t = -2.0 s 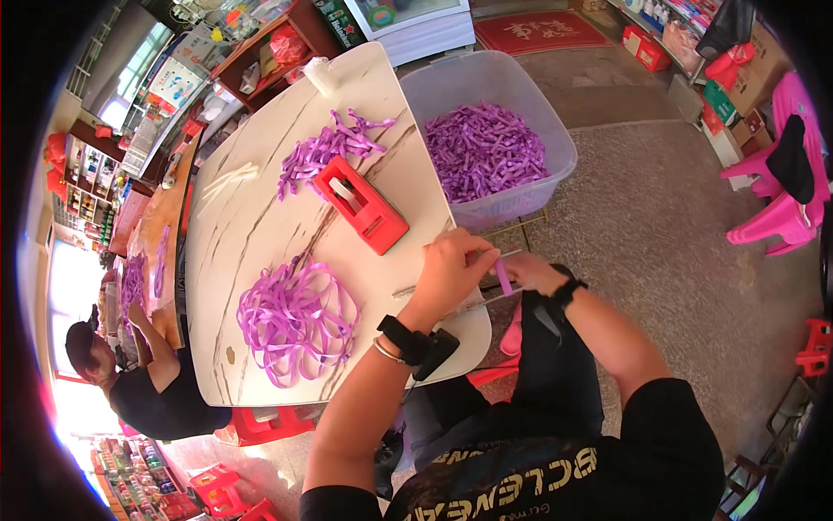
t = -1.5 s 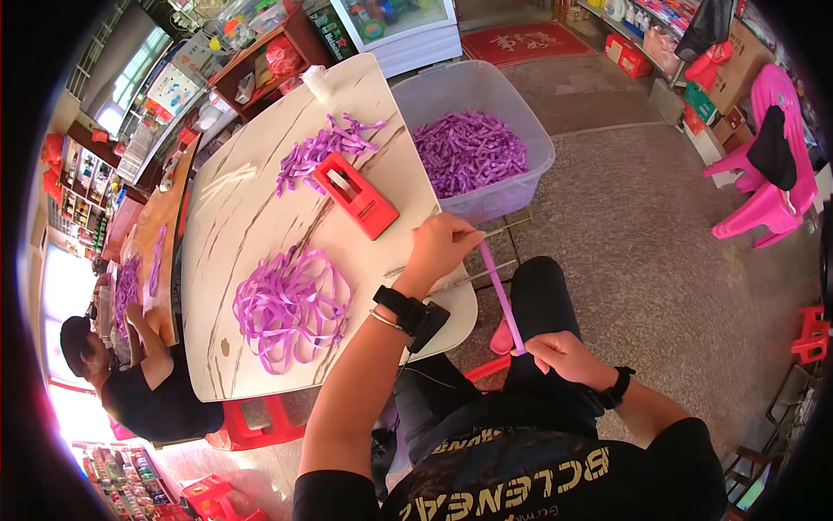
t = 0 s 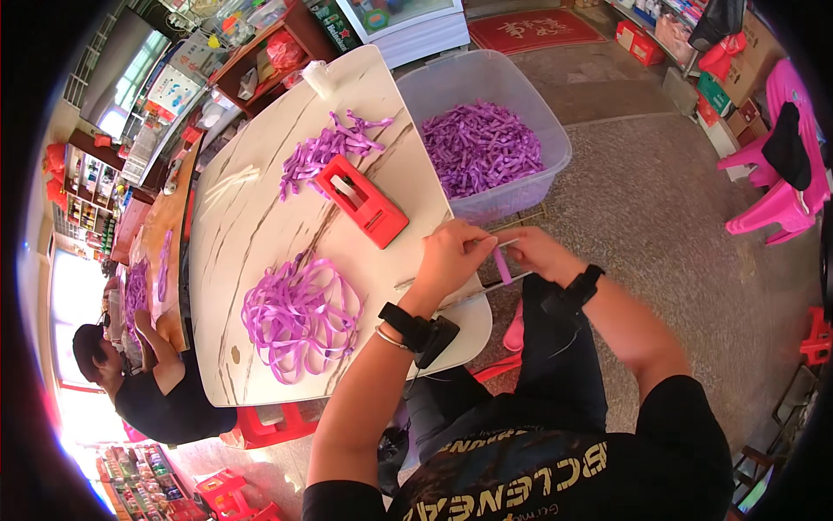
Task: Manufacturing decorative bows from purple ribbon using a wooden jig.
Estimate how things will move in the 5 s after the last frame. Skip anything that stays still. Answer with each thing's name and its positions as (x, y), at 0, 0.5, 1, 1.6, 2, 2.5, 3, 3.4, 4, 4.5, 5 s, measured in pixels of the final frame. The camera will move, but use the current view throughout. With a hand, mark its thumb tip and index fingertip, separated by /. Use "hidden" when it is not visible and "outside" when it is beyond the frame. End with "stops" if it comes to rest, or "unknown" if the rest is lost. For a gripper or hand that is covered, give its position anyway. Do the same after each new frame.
purple satin ribbon: (501, 264) (502, 265) (502, 264) (500, 262) (505, 265) (506, 283) (507, 289) (508, 288) (506, 271) (510, 278) (511, 277)
left hand: (490, 242)/(487, 240) (495, 246)/(487, 245) (494, 245)/(485, 243) (481, 297)/(507, 293) (482, 288)/(511, 294) (498, 319)/(504, 298) (505, 323)/(507, 298) (505, 321)/(516, 286) stops
right hand: (501, 237)/(495, 246) (506, 282)/(506, 285) (509, 278)/(507, 278) (509, 287)/(506, 292) (516, 284)/(515, 298) (376, 199)/(382, 195) (371, 223)/(383, 227) (406, 223)/(416, 219) (509, 265)/(522, 264) (507, 260)/(513, 248) (510, 264)/(519, 247)

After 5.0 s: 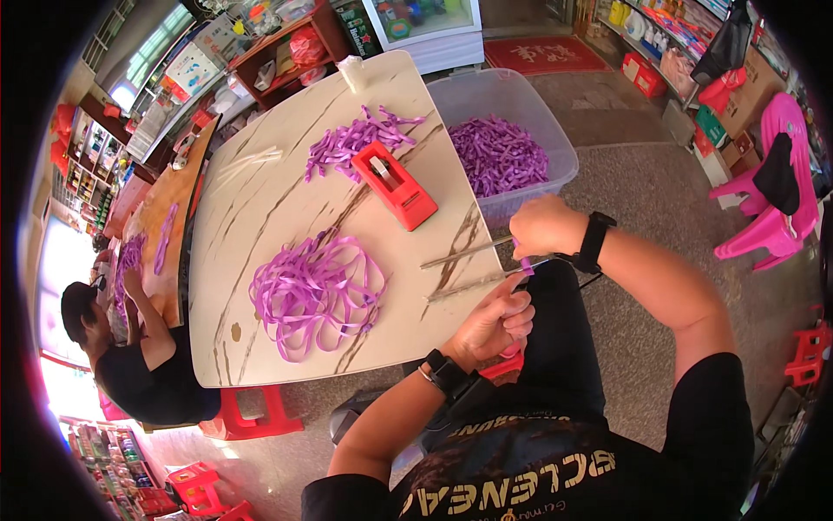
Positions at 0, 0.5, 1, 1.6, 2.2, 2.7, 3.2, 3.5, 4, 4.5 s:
right hand: (524, 255)/(532, 241) (536, 240)/(537, 255) (508, 260)/(497, 263) (526, 247)/(521, 260) (527, 251)/(524, 257) (526, 254)/(518, 262) (504, 261)/(497, 271) (528, 245)/(528, 262) (523, 255)/(531, 257) (507, 263)/(498, 266)

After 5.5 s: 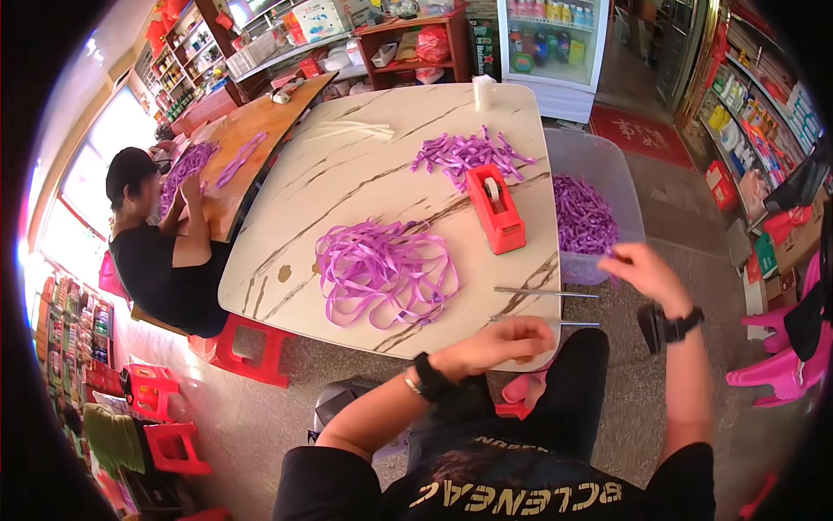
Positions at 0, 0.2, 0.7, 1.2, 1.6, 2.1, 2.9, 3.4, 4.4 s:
purple satin ribbon: (609, 255) (540, 156) hidden hidden hidden hidden hidden hidden hidden
purple satin ribbon: hidden hidden hidden (411, 161) (594, 273) (586, 311) (626, 316) (643, 310) (599, 334)
left hand: (543, 346)/(552, 346) (478, 330)/(468, 327) (422, 325)/(418, 319) (370, 119)/(381, 128) (560, 252)/(562, 251) (557, 297)/(564, 296) (639, 307)/(637, 317) (657, 284)/(661, 299) (524, 315)/(517, 336)
right hand: (606, 261)/(610, 270) (558, 166)/(559, 146) (600, 307)/(581, 272) (627, 369)/(611, 335) (639, 319)/(633, 266) (595, 324)/(584, 317) (652, 326)/(656, 313) (624, 344)/(608, 346) (648, 351)/(667, 316)

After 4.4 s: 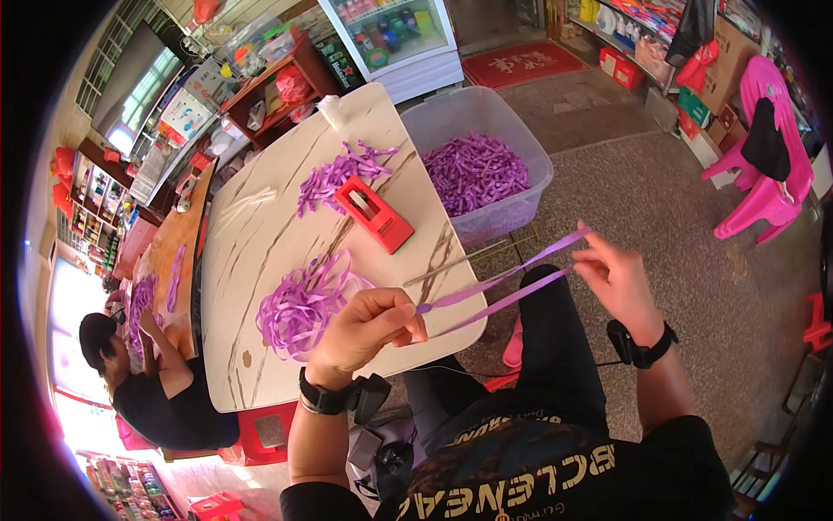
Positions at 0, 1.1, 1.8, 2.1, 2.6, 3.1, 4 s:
purple satin ribbon: (505, 284) (521, 337) (499, 315) (496, 330) (502, 339) (515, 339) (509, 280)
left hand: (407, 307)/(412, 328) (446, 313)/(446, 338) (477, 336)/(472, 344) (473, 329)/(469, 342) (490, 351)/(488, 350) (502, 337)/(500, 351) (475, 245)/(477, 240)
right hand: (583, 269)/(583, 225) (491, 328)/(484, 318) (516, 306)/(524, 318) (510, 322)/(508, 312) (506, 323)/(509, 340) (529, 336)/(530, 355) (509, 262)/(501, 266)

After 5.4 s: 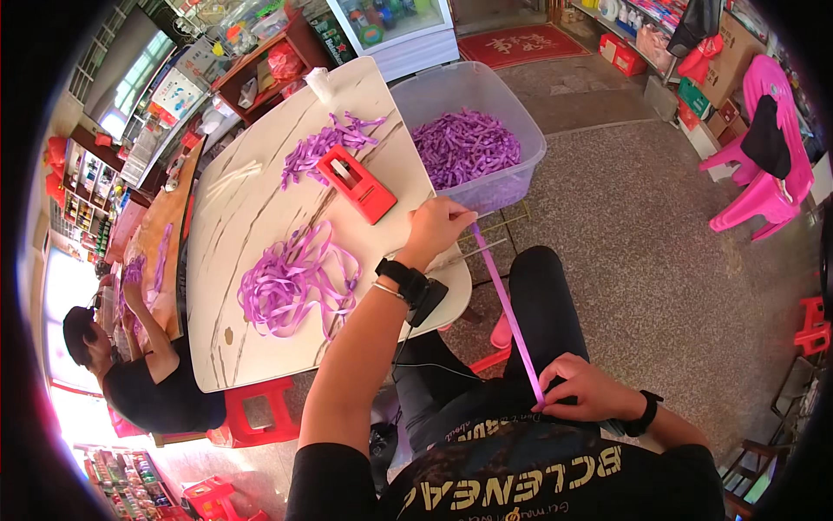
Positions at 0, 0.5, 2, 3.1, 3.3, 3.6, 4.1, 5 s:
purple satin ribbon: (508, 310) (508, 312) (461, 205) (498, 279) (489, 257) (473, 215) (471, 223) (480, 243)
left hand: (473, 219)/(466, 220) (473, 218)/(465, 220) (456, 216)/(453, 221) (471, 226)/(465, 224) (467, 226)/(461, 225) (449, 210)/(447, 218) (454, 210)/(451, 218) (471, 226)/(464, 228)
right hand: (548, 415)/(543, 410) (549, 418)/(545, 409) (434, 137)/(424, 149) (534, 330)/(530, 340) (518, 277)/(503, 282) (464, 169)/(452, 182) (460, 182)/(451, 196) (486, 259)/(486, 262)

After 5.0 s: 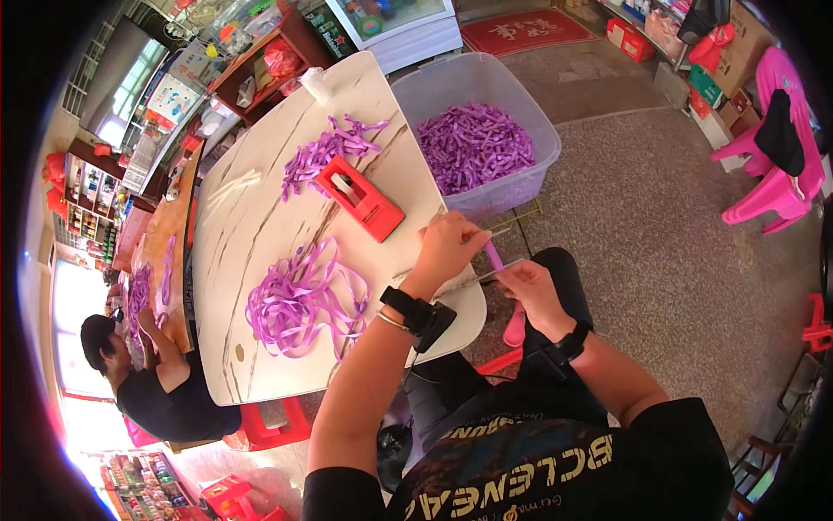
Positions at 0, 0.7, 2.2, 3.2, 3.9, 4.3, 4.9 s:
purple satin ribbon: (493, 257) (493, 254) (496, 276) (496, 259) (500, 263) (495, 255) (499, 255)
left hand: (484, 239)/(477, 240) (477, 279)/(492, 279) (491, 299)/(486, 296) (488, 304)/(506, 274) stops
right hand: (500, 274)/(500, 276) (503, 275)/(498, 281) (374, 224)/(384, 224) (496, 248)/(505, 244) (502, 252)/(510, 236) (514, 244)/(539, 234) (486, 258)/(475, 258)

